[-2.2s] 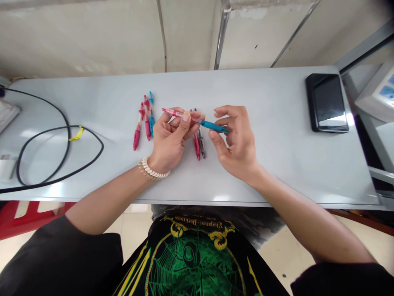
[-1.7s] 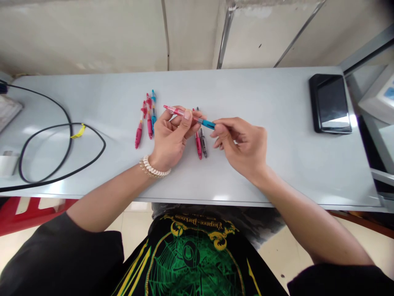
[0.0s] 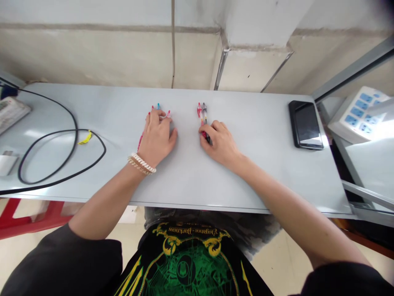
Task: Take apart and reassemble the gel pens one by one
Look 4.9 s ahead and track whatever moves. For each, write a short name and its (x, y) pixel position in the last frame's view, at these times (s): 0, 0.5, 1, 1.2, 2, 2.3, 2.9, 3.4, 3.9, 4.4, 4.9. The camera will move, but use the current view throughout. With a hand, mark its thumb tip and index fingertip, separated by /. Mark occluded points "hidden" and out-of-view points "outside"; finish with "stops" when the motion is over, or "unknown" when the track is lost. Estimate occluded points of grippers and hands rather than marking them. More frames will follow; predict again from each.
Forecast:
black gel pen: (206, 122) (206, 112) (217, 113) (202, 109) (202, 101) (202, 103) (203, 105) (205, 106) (207, 109) (203, 111) (203, 112)
left hand: (175, 130)/(174, 122) (188, 133)/(192, 131) (196, 142)/(199, 142) (193, 127)/(190, 115) (198, 92)/(198, 95) (198, 96)/(196, 96) (193, 96)/(194, 100) (185, 96)/(187, 101) (184, 102)/(187, 100) (194, 105)/(195, 108) (199, 105)/(194, 108)
right hand: (203, 136)/(199, 133) (206, 123)/(202, 120) (222, 124)/(220, 121) (211, 121)/(211, 120) (214, 109)/(213, 108) (211, 110)/(212, 108) (215, 115)/(216, 116) (220, 112)/(218, 108) (218, 113)/(216, 109) (216, 117)/(208, 111) (212, 114)/(218, 106)

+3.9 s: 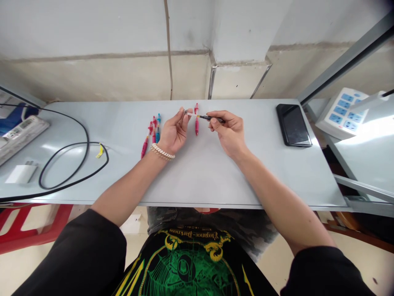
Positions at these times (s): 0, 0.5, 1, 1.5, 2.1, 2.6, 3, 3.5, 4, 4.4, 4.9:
black gel pen: (200, 116) (197, 117) (197, 118) (196, 119) (193, 120) (190, 119) (187, 125) (174, 133) (171, 132) (154, 126) (143, 122)
left hand: (181, 111)/(183, 109) (190, 113)/(190, 116) (193, 113)/(189, 115) (193, 112)/(189, 116) (191, 113)/(189, 116) (187, 113)/(187, 112) (167, 103)/(176, 111) (155, 102)/(159, 125) (152, 108)/(157, 126) (152, 96)/(151, 105) (160, 120)/(145, 116)
right hand: (208, 118)/(207, 115) (207, 122)/(201, 117) (204, 119)/(209, 112) (207, 118)/(208, 124) (204, 122)/(205, 130) (202, 126)/(201, 128) (212, 112)/(205, 126) (210, 113)/(207, 127) (208, 115)/(207, 127) (199, 130)/(199, 123) (204, 128)/(202, 125)

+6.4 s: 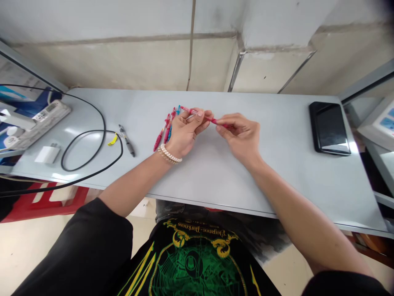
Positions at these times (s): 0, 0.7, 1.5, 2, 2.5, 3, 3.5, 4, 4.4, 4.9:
pink gel pen: (207, 118) (206, 116) (206, 116) (208, 118) (206, 117) (204, 117) (204, 117) (203, 119) (178, 123) hidden
left hand: (207, 109)/(202, 114) (196, 105)/(198, 111) (201, 107)/(200, 113) (201, 110)/(202, 114) (205, 107)/(201, 113) (205, 105)/(200, 112) (204, 105)/(200, 112) (207, 106)/(201, 113) (158, 84)/(171, 114) unknown
right hand: (215, 122)/(215, 123) (220, 121)/(216, 123) (221, 123)/(214, 122) (218, 124)/(216, 121) (219, 122)/(218, 128) (220, 122)/(219, 123) (217, 124)/(217, 124) (213, 126)/(214, 132) (218, 122)/(219, 133) (218, 124)/(220, 135)

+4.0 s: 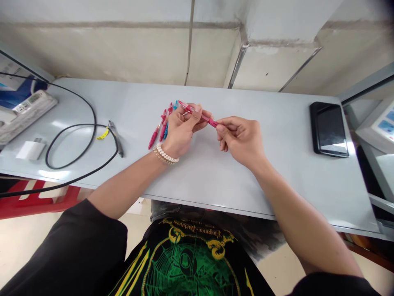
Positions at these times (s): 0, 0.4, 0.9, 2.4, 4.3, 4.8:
black gel pen: (116, 139) (116, 139) (116, 139) hidden (216, 102) (202, 121)
blue gel pen: (170, 120) (170, 120) (170, 120) (170, 120) (229, 107) (215, 126)
pink gel pen: (202, 116) (175, 120) hidden (147, 120) hidden hidden
left hand: (206, 102)/(200, 110) (153, 76)/(168, 109) unknown
right hand: (212, 124)/(213, 130) (218, 120)/(218, 131) (217, 123)/(219, 134) (212, 136)/(213, 142) (199, 148)/(217, 106) (188, 164)/(206, 114)

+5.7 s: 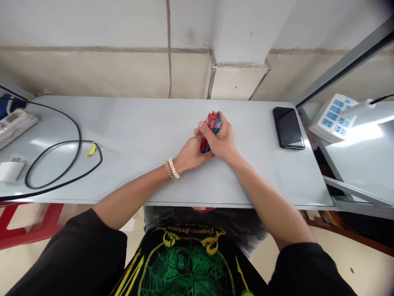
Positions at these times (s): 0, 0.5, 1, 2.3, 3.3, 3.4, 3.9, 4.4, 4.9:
black gel pen: (200, 131) (197, 132) hidden (191, 140) stops
blue gel pen: (214, 134) (210, 143) (213, 141) (213, 136) (189, 122) (187, 120) (189, 120) (192, 123) (199, 122)
left hand: (217, 151)/(210, 145) (202, 144)/(195, 128) (211, 159)/(212, 133) (208, 144)/(203, 125) (188, 112)/(183, 118) (186, 110)/(182, 117) (185, 108)/(181, 115) (182, 108)/(180, 115) (175, 105)/(178, 112)
right hand: (198, 121)/(207, 125) (204, 121)/(208, 113) (259, 93)/(217, 101) (213, 140)/(212, 138) (204, 129)/(194, 127) (202, 129)/(196, 124) (199, 129)/(201, 122) (202, 129)/(193, 123) (207, 125)/(199, 122)

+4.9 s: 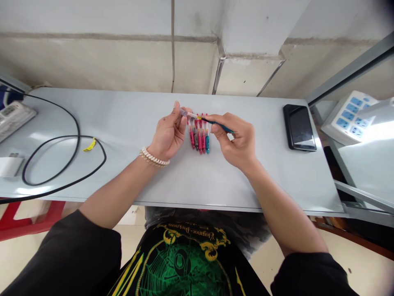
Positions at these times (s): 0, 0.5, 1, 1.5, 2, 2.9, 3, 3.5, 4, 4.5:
pink gel pen with blue grip: (207, 136) (207, 136) (207, 136) (207, 136) (207, 136) (212, 133) (213, 133) (203, 116) (192, 119) (194, 121)
blue gel pen: (204, 120) (199, 123) (194, 121) (188, 120) (189, 121) (148, 116) (150, 117) (149, 129) stops
left hand: (178, 100)/(181, 108) (193, 109)/(191, 117) (189, 106)/(187, 115) (189, 104)/(186, 115) (190, 105)/(186, 111) (159, 116)/(150, 104) (159, 117)/(147, 107) (167, 107)/(154, 103) (190, 107)/(186, 114) (189, 109)/(188, 115)
right hand: (213, 124)/(204, 120) (208, 129)/(201, 124) (208, 126)/(206, 122) (209, 126)/(206, 122) (202, 128)/(203, 132) (210, 143)/(212, 146) (214, 144)/(215, 145) (207, 129)/(213, 124) (203, 124)/(201, 135) (204, 124)/(203, 126)

